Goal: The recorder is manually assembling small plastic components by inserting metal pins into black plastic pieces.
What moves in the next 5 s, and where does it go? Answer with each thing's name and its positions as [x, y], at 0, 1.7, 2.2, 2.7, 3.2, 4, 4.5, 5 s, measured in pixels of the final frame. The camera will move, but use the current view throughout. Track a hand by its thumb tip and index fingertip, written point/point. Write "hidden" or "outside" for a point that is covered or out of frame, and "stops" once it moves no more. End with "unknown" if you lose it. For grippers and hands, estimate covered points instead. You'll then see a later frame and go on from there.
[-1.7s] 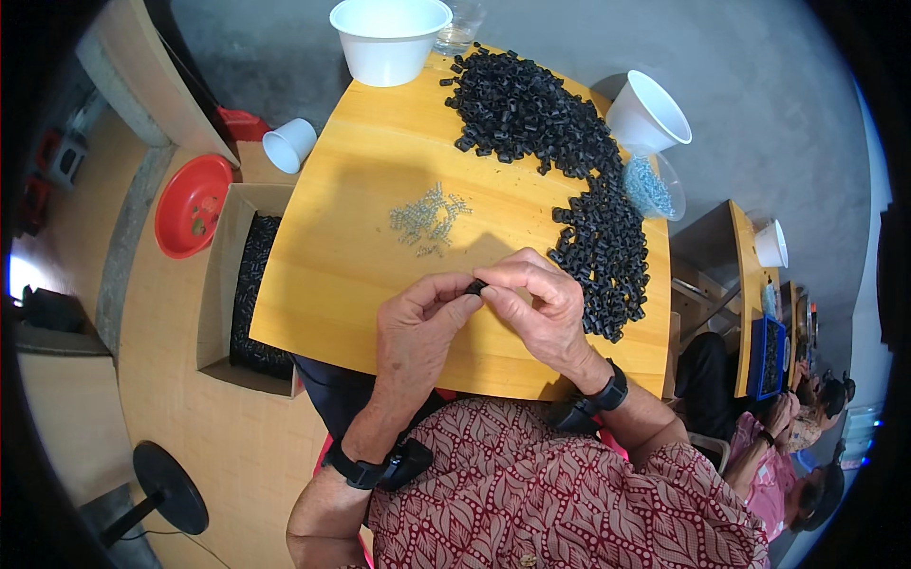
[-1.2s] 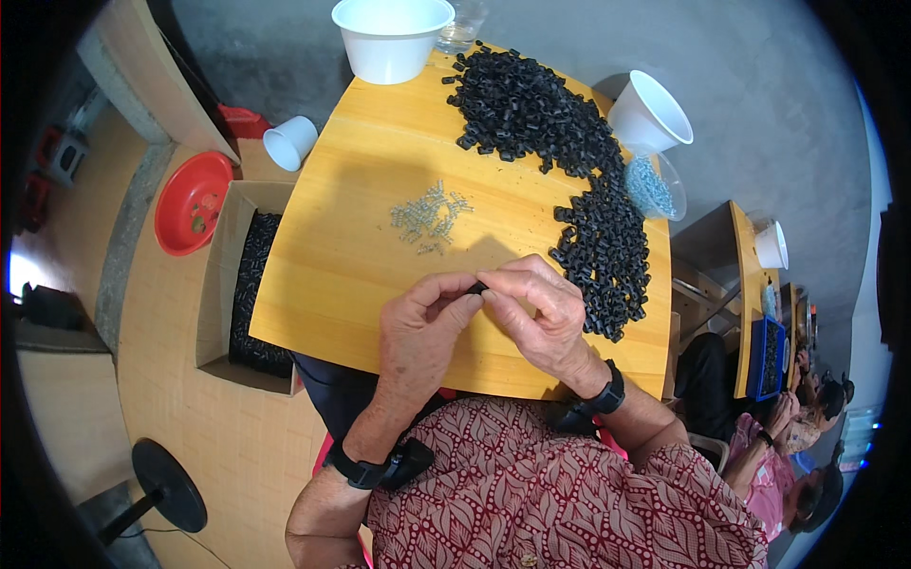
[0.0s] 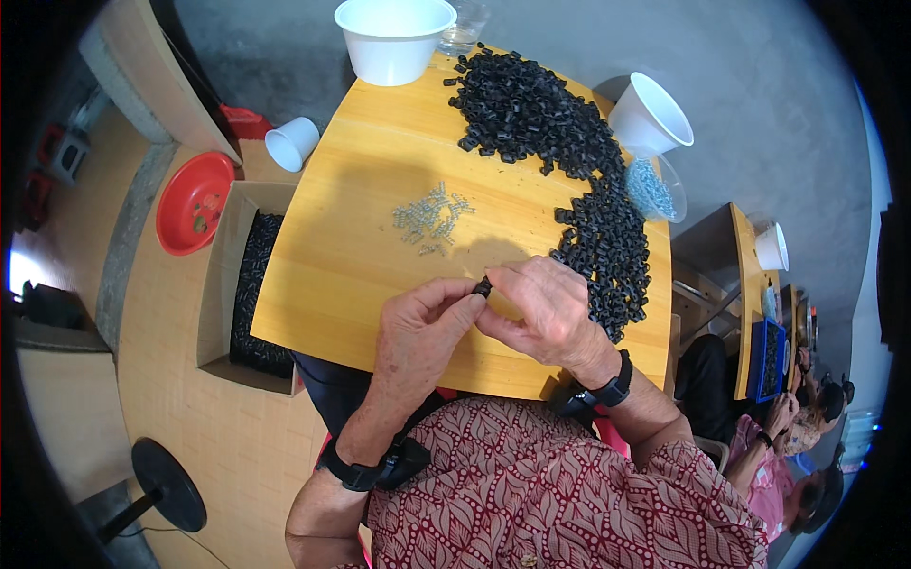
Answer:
black plastic housing: hidden hidden [537, 206] [524, 224] [524, 224] [480, 269] hidden hidden
left hand: [477, 299]/[479, 289] [368, 272]/[373, 261] [411, 282]/[418, 274] [402, 277]/[408, 272] [398, 276]/[403, 271] [438, 288]/[439, 272] [376, 262]/[378, 251] [364, 254]/[368, 246]
right hand: [485, 309]/[495, 274] [580, 178]/[578, 172] [542, 210]/[547, 205] [551, 184]/[551, 177] [556, 195]/[554, 187] [494, 277]/[485, 266] [440, 390]/[413, 344] [457, 374]/[430, 340]

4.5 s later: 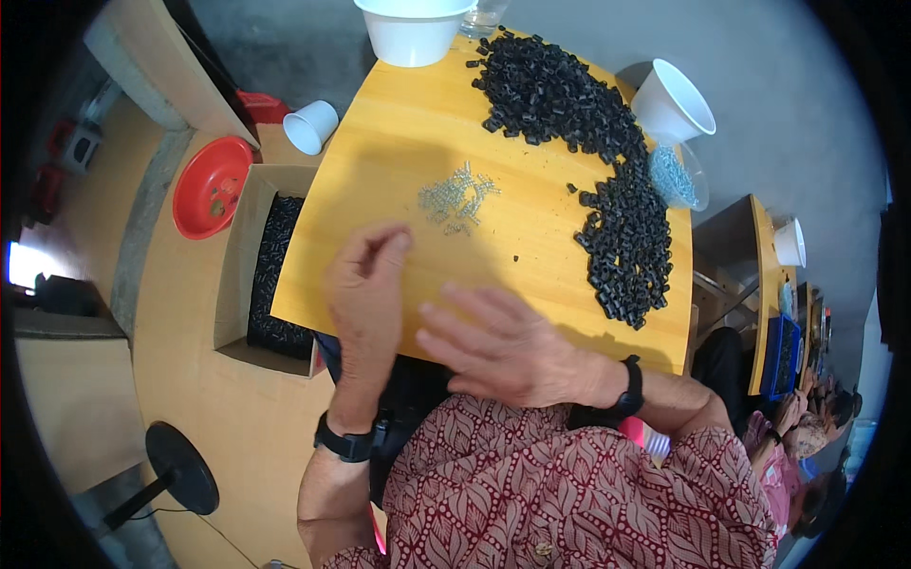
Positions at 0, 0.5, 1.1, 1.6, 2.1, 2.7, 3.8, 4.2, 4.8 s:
black plastic housing: hidden hidden [580, 192] [521, 258] [490, 271] [480, 265] [460, 251] stops
small metal spring pin: hidden hidden hidden hidden hidden hidden [491, 225] [481, 253] hidden
left hand: [400, 238]/[401, 228] [388, 230]/[392, 222] [407, 245]/[412, 238] [486, 272]/[491, 262] [483, 277]/[483, 259] [482, 274]/[479, 258] [460, 262]/[457, 247] [468, 268]/[465, 247] [466, 267]/[463, 249]
right hand: [463, 369]/[437, 321] [480, 353]/[453, 318] [583, 197]/[586, 185] [530, 277]/[524, 242] [504, 293]/[498, 259] [496, 288]/[494, 257] [509, 230]/[512, 222] [498, 260]/[494, 251] [492, 271]/[477, 255]

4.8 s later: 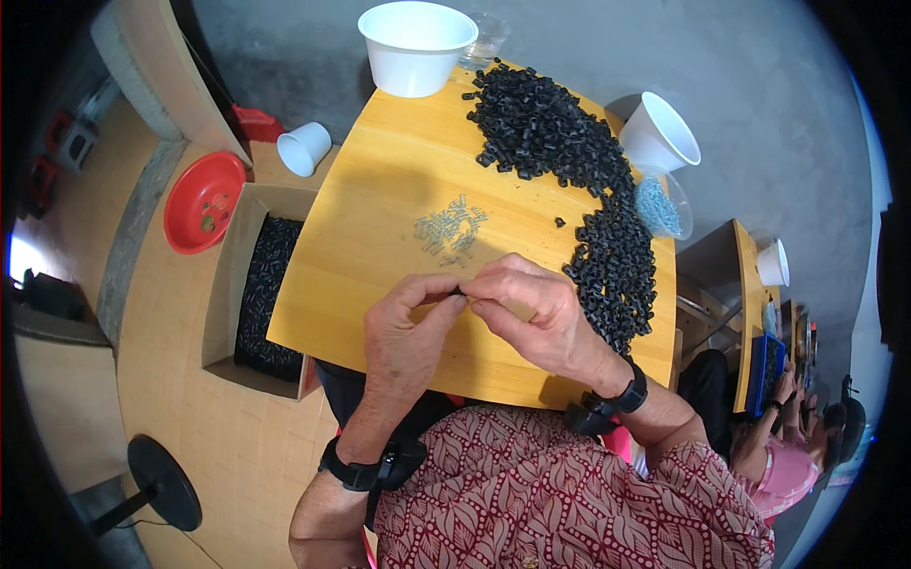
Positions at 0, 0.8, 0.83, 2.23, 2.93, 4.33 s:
small black plastic plunger: [559, 222] [559, 222] [558, 223] [502, 281] [489, 296] [489, 296]
black plastic housing: [458, 290] [456, 288] [459, 287] [481, 295] stops
left hand: [460, 301]/[458, 283] [453, 299]/[451, 287] [454, 299]/[452, 286] [479, 306]/[479, 289] [482, 308]/[484, 289] [486, 309]/[486, 292]
right hand: [485, 306]/[472, 290] [562, 221]/[559, 203] [566, 222]/[563, 206] [509, 293]/[510, 278] [501, 306]/[498, 291] [489, 322]/[495, 287]

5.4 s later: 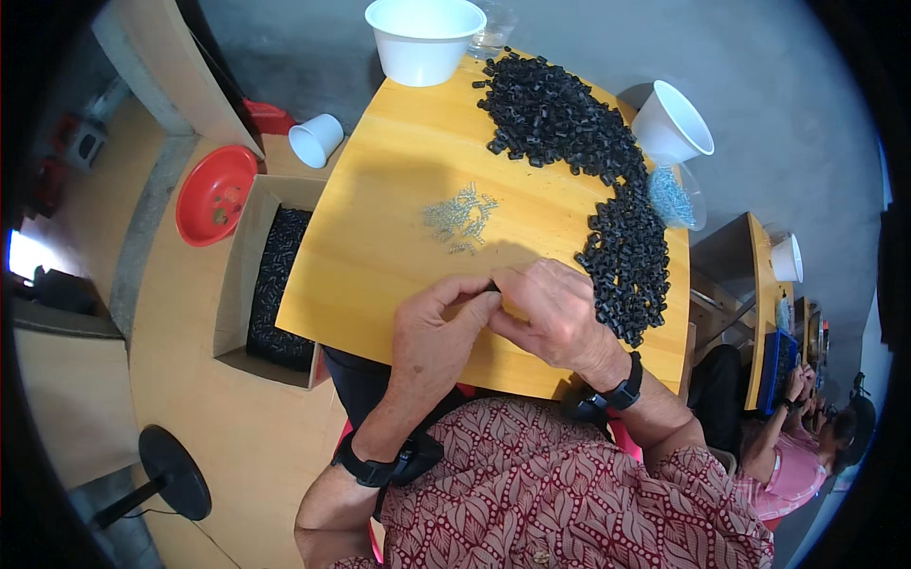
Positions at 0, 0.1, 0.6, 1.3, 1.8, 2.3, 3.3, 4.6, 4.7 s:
small black plastic plunger: [494, 284] [471, 270] hidden hidden hidden hidden hidden hidden hidden
black plastic housing: [491, 287] [467, 273] hidden hidden hidden hidden hidden hidden hidden
black plastic housing: hidden hidden hidden [528, 163] [542, 205] [491, 282] [496, 297] [481, 294] [465, 283]
left hand: [491, 300]/[492, 286] [461, 284]/[459, 268] [248, 264]/[235, 244] [455, 298]/[460, 284] [459, 297]/[465, 285] [484, 294]/[484, 276] [484, 299]/[487, 293] [483, 300]/[485, 293] [469, 295]/[469, 285]
right hand: [494, 310]/[500, 277] [488, 303]/[491, 261] [633, 193]/[634, 183] [538, 167]/[540, 163] [543, 213]/[541, 203] [506, 298]/[498, 278] [504, 317]/[506, 292] [494, 309]/[496, 287] [497, 286]/[497, 263]

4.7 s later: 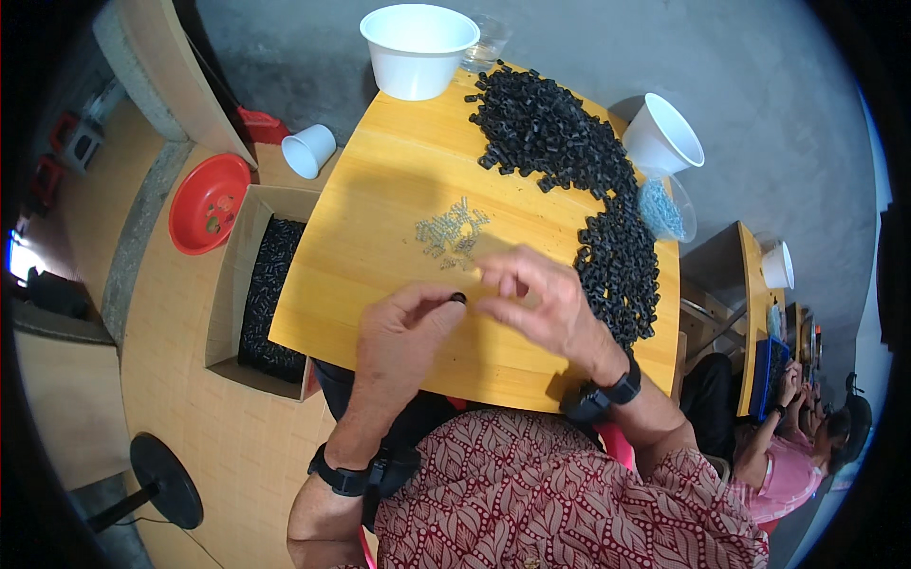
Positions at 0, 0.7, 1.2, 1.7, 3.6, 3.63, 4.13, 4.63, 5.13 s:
black plastic housing: [457, 297] [448, 288] [460, 299] [465, 298] [443, 294] [443, 293] [437, 295] [441, 295] [453, 301]
small metal spring pin: hidden [474, 275] [471, 297] hidden hidden hidden hidden hidden hidden
black plastic housing: hidden hidden hidden hidden [542, 189] [543, 188] [556, 217] stops
black plastic housing: hidden hidden hidden hidden [556, 195] [556, 196] [561, 212] [566, 228] [566, 228]
left hand: [461, 309]/[461, 300] [448, 298]/[444, 284] [456, 308]/[457, 289] [463, 307]/[464, 292] [445, 305]/[443, 292] [445, 305]/[444, 292] [438, 304]/[438, 292] [441, 305]/[440, 292] [450, 308]/[448, 295]
right hand: [489, 301]/[489, 278] [488, 286]/[493, 277] [487, 306]/[487, 295] [481, 311]/[478, 297] [549, 227]/[560, 183] [545, 226]/[557, 182] [562, 249]/[567, 222] [560, 199]/[558, 192] [559, 202]/[559, 199]

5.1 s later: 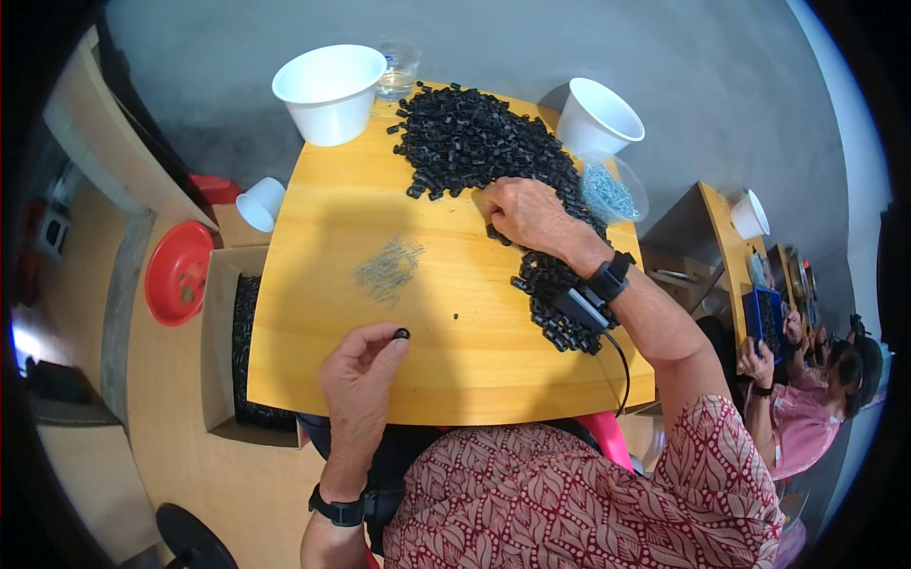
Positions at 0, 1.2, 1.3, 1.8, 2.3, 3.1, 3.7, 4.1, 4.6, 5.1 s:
black plastic housing: [401, 334] [428, 334] [431, 333] [432, 337] [434, 336] [439, 331] [438, 335] [435, 333] [416, 331] hidden
small black plastic plunger: hidden [441, 325] [440, 326] [442, 332] [441, 332] [444, 327] [443, 328] [440, 330] [420, 329] hidden
left hand: [400, 342]/[397, 330] [426, 344]/[427, 327] [429, 345]/[428, 325] [434, 347]/[434, 327] [437, 345]/[436, 328] [437, 343]/[437, 325] [430, 342]/[438, 331] [430, 341]/[436, 328] [415, 335]/[416, 316] [223, 340]/[216, 327]
right hand: [497, 212]/[497, 209] [453, 332]/[444, 316] [453, 334]/[443, 317] [451, 343]/[442, 327] [450, 344]/[440, 329] [443, 351]/[441, 320] [446, 347]/[445, 321] [441, 345]/[440, 322] [427, 340]/[426, 318] [521, 233]/[518, 219]

